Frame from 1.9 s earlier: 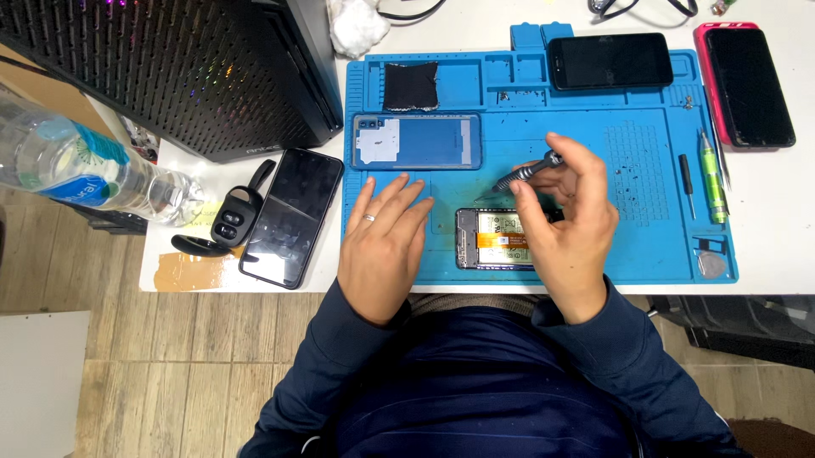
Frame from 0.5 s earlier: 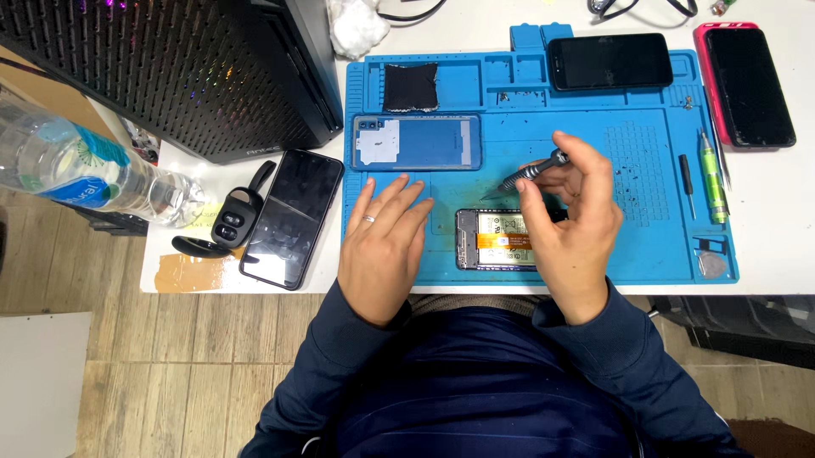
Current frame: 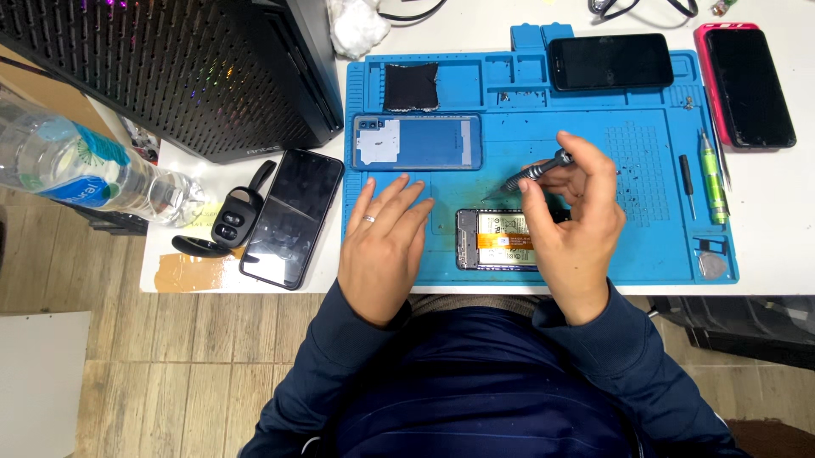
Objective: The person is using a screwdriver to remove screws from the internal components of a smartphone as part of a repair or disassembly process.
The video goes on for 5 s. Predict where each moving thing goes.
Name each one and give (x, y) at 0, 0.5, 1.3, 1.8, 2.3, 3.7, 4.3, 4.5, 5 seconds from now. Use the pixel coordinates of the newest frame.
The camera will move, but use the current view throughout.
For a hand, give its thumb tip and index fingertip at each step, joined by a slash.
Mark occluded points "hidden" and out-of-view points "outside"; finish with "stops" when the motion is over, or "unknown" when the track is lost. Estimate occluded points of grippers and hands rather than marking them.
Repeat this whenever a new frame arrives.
dark precision screwdriver: (534, 172) (553, 178) (601, 184) (573, 168) (545, 165) (545, 170) (541, 171) stops
left hand: (419, 215)/(431, 203) (428, 216)/(435, 205) (486, 188)/(481, 192) (473, 217)/(471, 215) (476, 271)/(471, 264) stops
right hand: (529, 180)/(562, 139) (547, 186)/(590, 146) (591, 190)/(642, 154) (564, 177)/(603, 135) (538, 175)/(570, 133) (537, 179)/(572, 138) (534, 180)/(566, 139) stops

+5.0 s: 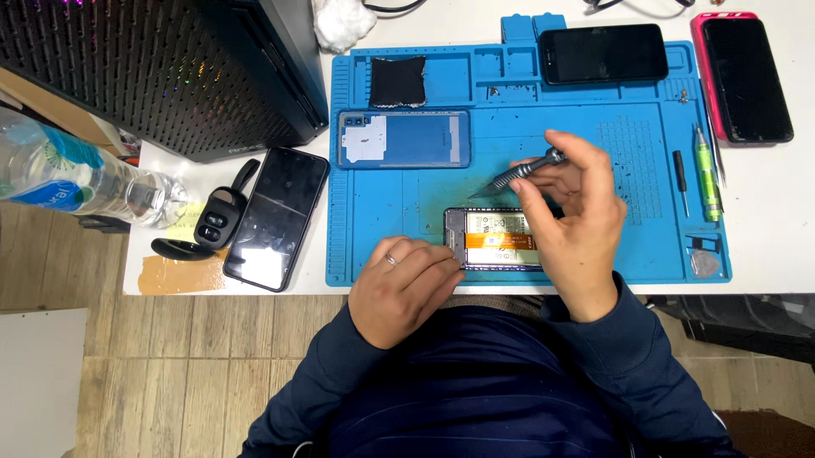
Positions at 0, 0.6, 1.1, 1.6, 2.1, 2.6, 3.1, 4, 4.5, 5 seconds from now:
dark precision screwdriver: (522, 170) (522, 173) (505, 196) (504, 196) (503, 191) (507, 189) (501, 189) (507, 185) (513, 181) (512, 181)
right hand: (514, 181)/(547, 139) (513, 182)/(547, 143) (497, 202)/(518, 164) (493, 201)/(511, 170) (497, 197)/(517, 164) (502, 194)/(527, 162) (497, 195)/(518, 160) (504, 190)/(526, 156) (510, 185)/(534, 151) (511, 187)/(537, 151)

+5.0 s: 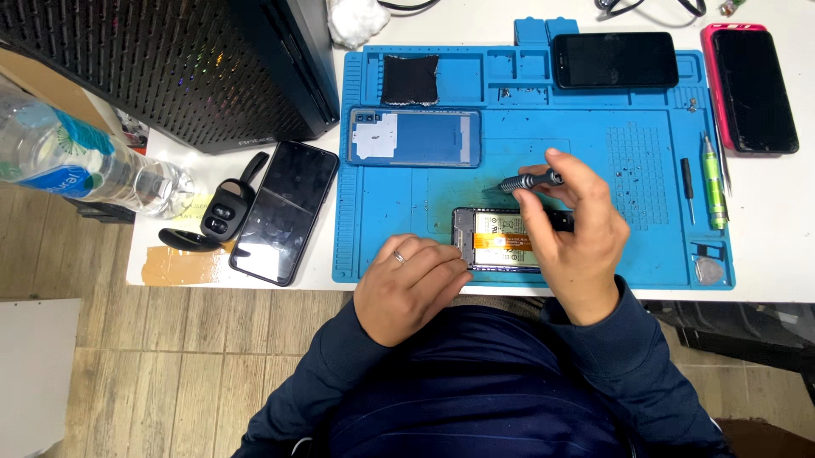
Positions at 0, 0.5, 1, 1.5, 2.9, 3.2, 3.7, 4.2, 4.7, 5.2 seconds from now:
dark precision screwdriver: (526, 182) (527, 182) (569, 186) (589, 187) (585, 185) stops
left hand: (468, 274)/(465, 267) (469, 275)/(466, 267) (473, 195)/(471, 195) (489, 170)/(480, 176) (473, 205)/(469, 203) (476, 208)/(470, 205) (474, 212)/(466, 212) stops
right hand: (524, 188)/(553, 152) (527, 187)/(559, 149) (565, 194)/(614, 159) (580, 196)/(635, 158) (575, 194)/(631, 156) stops

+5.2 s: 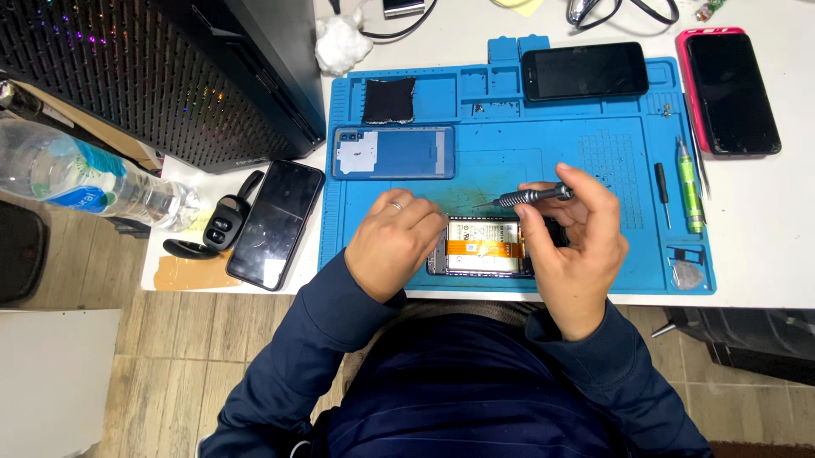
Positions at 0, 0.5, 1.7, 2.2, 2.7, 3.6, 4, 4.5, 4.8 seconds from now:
dark precision screwdriver: (528, 196) (528, 196) (517, 196) (513, 199) (521, 200) (527, 199) (524, 198) (542, 204) (548, 208)
right hand: (522, 205)/(565, 169) (522, 205)/(562, 169) (512, 203)/(546, 171) (515, 200)/(548, 175) (518, 201)/(551, 177) (524, 200)/(559, 175) (524, 199)/(555, 173) (536, 204)/(543, 204) (550, 213)/(547, 199)

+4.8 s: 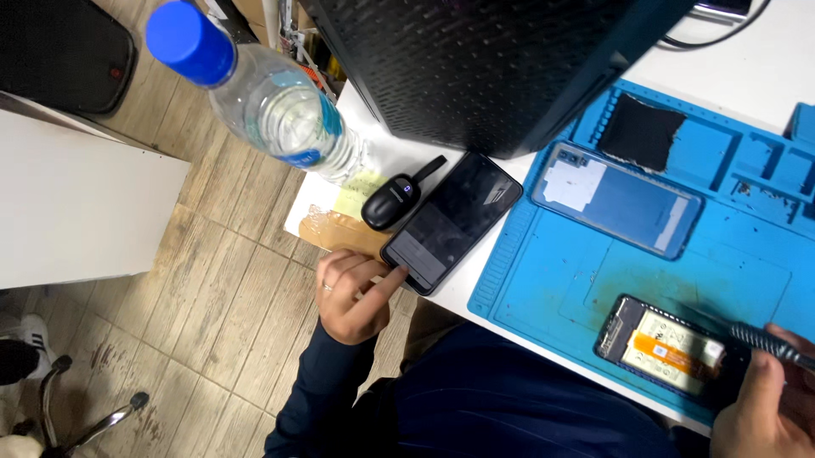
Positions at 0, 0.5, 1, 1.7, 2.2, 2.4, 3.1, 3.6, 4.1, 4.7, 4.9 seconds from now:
dark precision screwdriver: (767, 343) (775, 349) (777, 346) (777, 349) (781, 348) (780, 350) (780, 357) (784, 375) (786, 389) (759, 351) (762, 351)
left hand: (375, 274)/(402, 270) (382, 271)/(403, 273) (402, 262)/(416, 261) (423, 219)/(448, 210) (421, 218)/(445, 202) (421, 223)/(446, 205) (419, 244)/(431, 207) (492, 249)/(479, 170) (502, 239)/(478, 163) (653, 402)/(657, 321) (649, 395)/(657, 325)
right hand: (767, 351)/(769, 333) (770, 351)/(779, 337) (770, 345)/(777, 337) (768, 348)/outside (772, 349)/outside (769, 349)/outside (765, 357)/outside (762, 373)/outside (760, 390)/outside (740, 351)/outside (744, 349)/outside

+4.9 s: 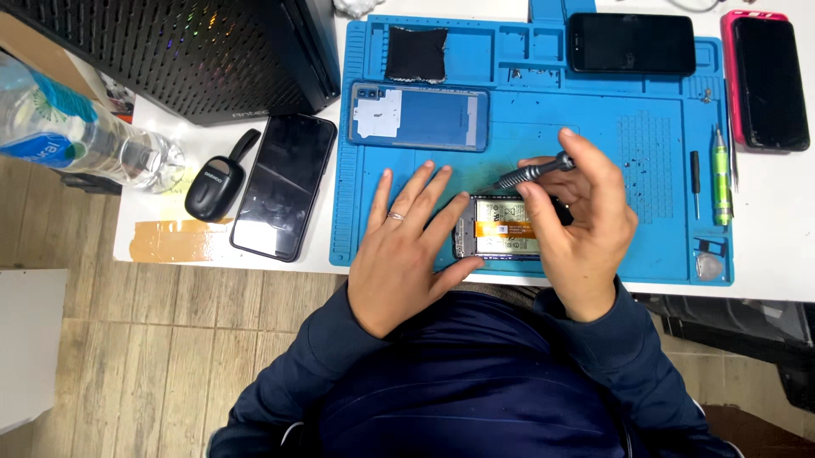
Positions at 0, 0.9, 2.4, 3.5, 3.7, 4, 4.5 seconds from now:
dark precision screwdriver: (530, 173) (527, 176) (494, 175) (503, 174) (513, 168) stops
left hand: (485, 260)/(468, 197) (484, 260)/(465, 197) (485, 261)/(468, 195) (438, 238)/(439, 172) (413, 238)/(432, 178) (402, 241)/(425, 185) (379, 235)/(398, 203)
right hand: (523, 181)/(564, 137) (521, 185)/(560, 142) (478, 187)/(497, 140) (495, 184)/(514, 136) (506, 180)/(526, 131) (501, 181)/(531, 130) (485, 178)/(534, 118)

